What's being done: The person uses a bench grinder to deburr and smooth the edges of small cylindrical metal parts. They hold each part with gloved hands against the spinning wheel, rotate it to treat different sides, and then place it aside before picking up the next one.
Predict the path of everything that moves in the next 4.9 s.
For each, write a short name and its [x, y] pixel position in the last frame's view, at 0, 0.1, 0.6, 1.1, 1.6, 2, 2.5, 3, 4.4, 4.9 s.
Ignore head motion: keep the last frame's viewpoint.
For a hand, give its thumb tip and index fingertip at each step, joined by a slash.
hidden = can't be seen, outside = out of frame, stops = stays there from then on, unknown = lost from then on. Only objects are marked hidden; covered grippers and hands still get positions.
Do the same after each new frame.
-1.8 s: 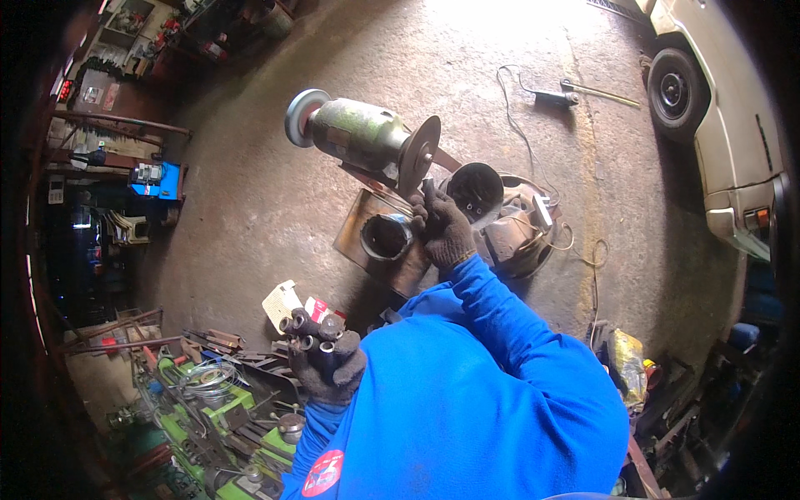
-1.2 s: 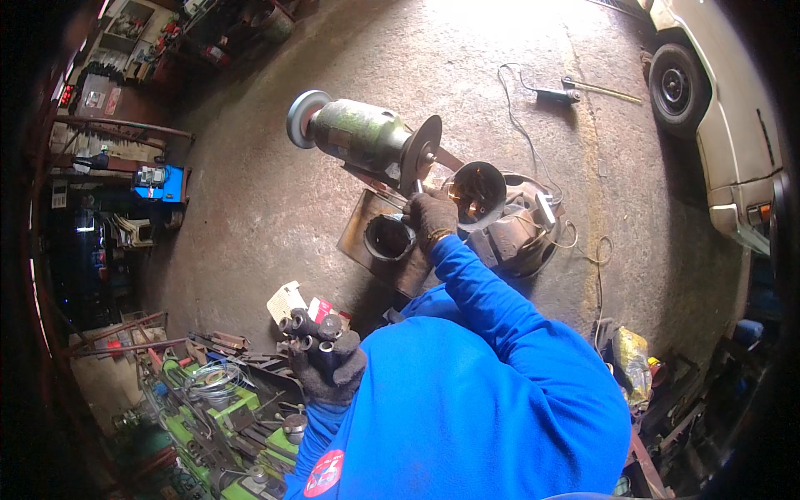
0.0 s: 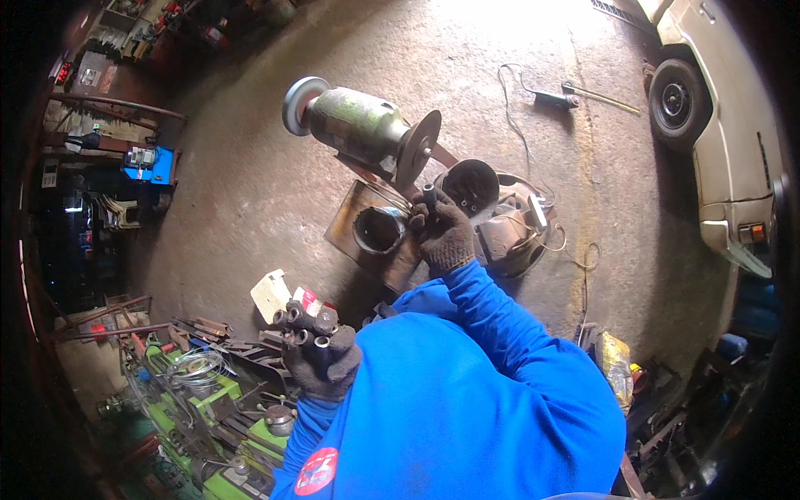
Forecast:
short dark metal tube: [430, 197] [434, 199] [438, 201] [418, 185] [413, 186] [412, 185] [417, 183] [417, 181] [430, 226] [422, 237]
right hand: [439, 205]/[428, 188] [442, 208]/[432, 189] [428, 214]/[424, 200] [422, 192]/[417, 187] [408, 194]/[408, 184] [409, 193]/[417, 181] [420, 188]/[417, 179] [418, 179]/[415, 179] [401, 238]/[409, 204] [408, 261]/[417, 209]

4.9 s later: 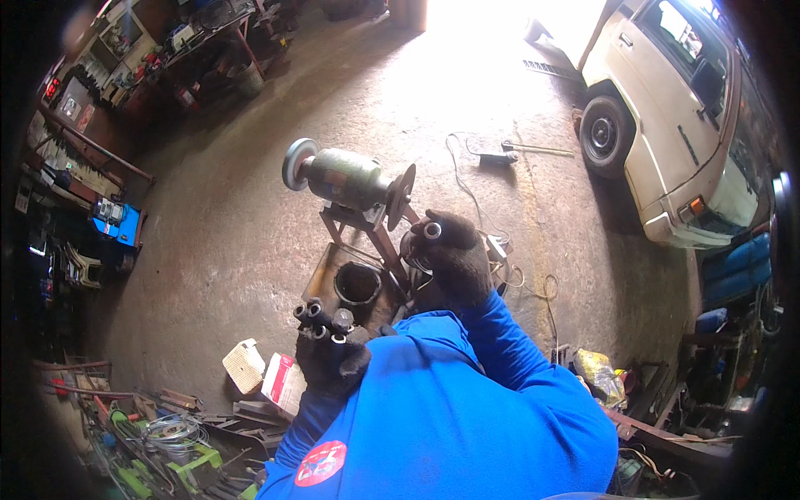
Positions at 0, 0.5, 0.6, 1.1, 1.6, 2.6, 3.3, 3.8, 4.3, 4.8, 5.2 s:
short dark metal tube: [432, 231] [503, 205] [511, 208] hidden hidden hidden hidden hidden hidden hidden hidden
short dark metal tube: hidden hidden hidden hidden hidden [328, 328] [420, 258] [427, 243] [432, 242] [424, 237] [432, 238]
bunch of short metal tubes: [321, 324] [328, 317] [331, 314] [349, 297] [341, 286] [302, 333] [318, 310] [343, 303] [334, 322] [338, 316] [343, 304]
left hand: [303, 328]/[312, 304] [311, 323]/[316, 299] [310, 321]/[318, 295] [329, 302]/[326, 281] [321, 293]/[337, 272] [283, 340]/[289, 321] [295, 317]/[309, 287] [317, 310]/[332, 279] [311, 329]/[326, 300] [316, 320]/[330, 296] [322, 309]/[336, 281]
right hand: [426, 248]/[425, 215] [506, 212]/[503, 201] [511, 215]/[512, 204] [478, 227]/[480, 226] [381, 286]/[369, 258] [331, 347]/[318, 301] [411, 271]/[417, 236] [441, 240]/[433, 234] [439, 243]/[430, 240] [435, 245]/[423, 232] [424, 248]/[428, 231]

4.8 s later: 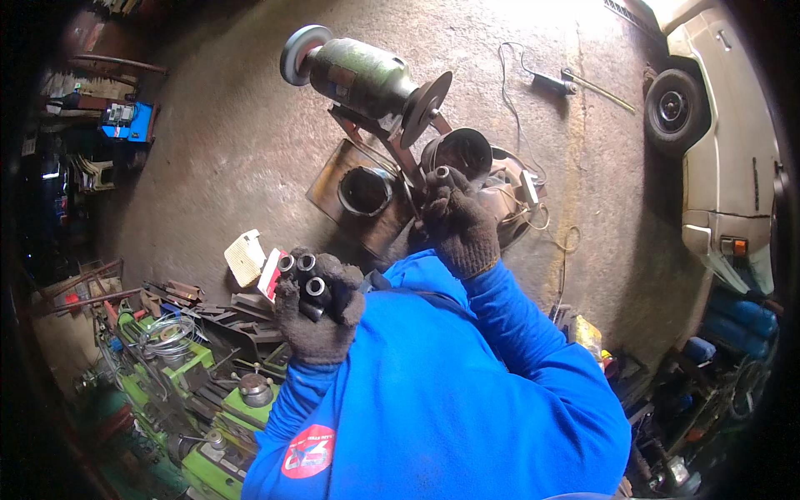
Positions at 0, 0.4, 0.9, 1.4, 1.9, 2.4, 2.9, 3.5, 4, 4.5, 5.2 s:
short dark metal tube: [442, 176] [453, 185] [454, 179] [428, 185] [425, 172] [424, 151] [419, 146] stops
bunch of short metal tubes: [305, 279] [313, 265] [316, 250] [309, 259] [315, 269] stops
left hand: [278, 283]/[299, 252] [285, 269]/[308, 233] [284, 257]/[311, 221] [283, 263]/[303, 228] [289, 271]/[308, 239] [292, 267]/[312, 239] [289, 268]/[311, 238] stops
right hand: [454, 192]/[443, 168] [438, 196]/[449, 172] [437, 189]/[448, 171] [426, 197]/[419, 184] [428, 191]/[421, 179] [422, 156]/[422, 149] [417, 147]/[414, 145] [420, 147]/[417, 142] [419, 146]/[417, 138] [424, 141]/[416, 140] [418, 146]/[414, 140]

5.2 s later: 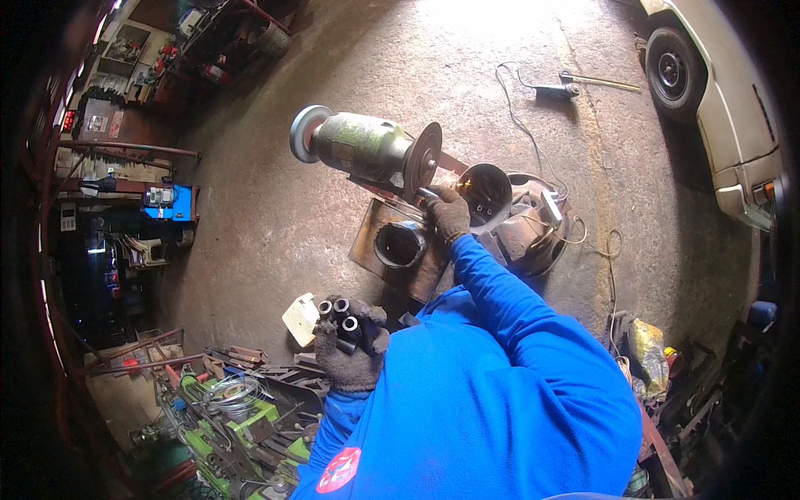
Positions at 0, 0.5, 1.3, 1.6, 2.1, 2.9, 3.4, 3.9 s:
short dark metal tube: [429, 194] [432, 193] [432, 195] [428, 195] [431, 193] [428, 194] [434, 196] [488, 208]
bunch of short metal tubes: [341, 317] [344, 316] [344, 319] [341, 319] [341, 313] [350, 314] [355, 316] [282, 342]
left hand: [318, 326]/[331, 298] [320, 324]/[333, 298] [323, 327]/[332, 298] [322, 325]/[331, 297] [322, 321]/[330, 292] [326, 318]/[341, 291] [332, 321]/[346, 295] [269, 346]/[274, 330]
right hand: [428, 196]/[424, 191] [428, 198]/[426, 194] [435, 199]/[430, 195] [434, 202]/[429, 202] [432, 191]/[429, 195] [431, 193]/[430, 195] [429, 195]/[428, 193] [494, 211]/[491, 205]

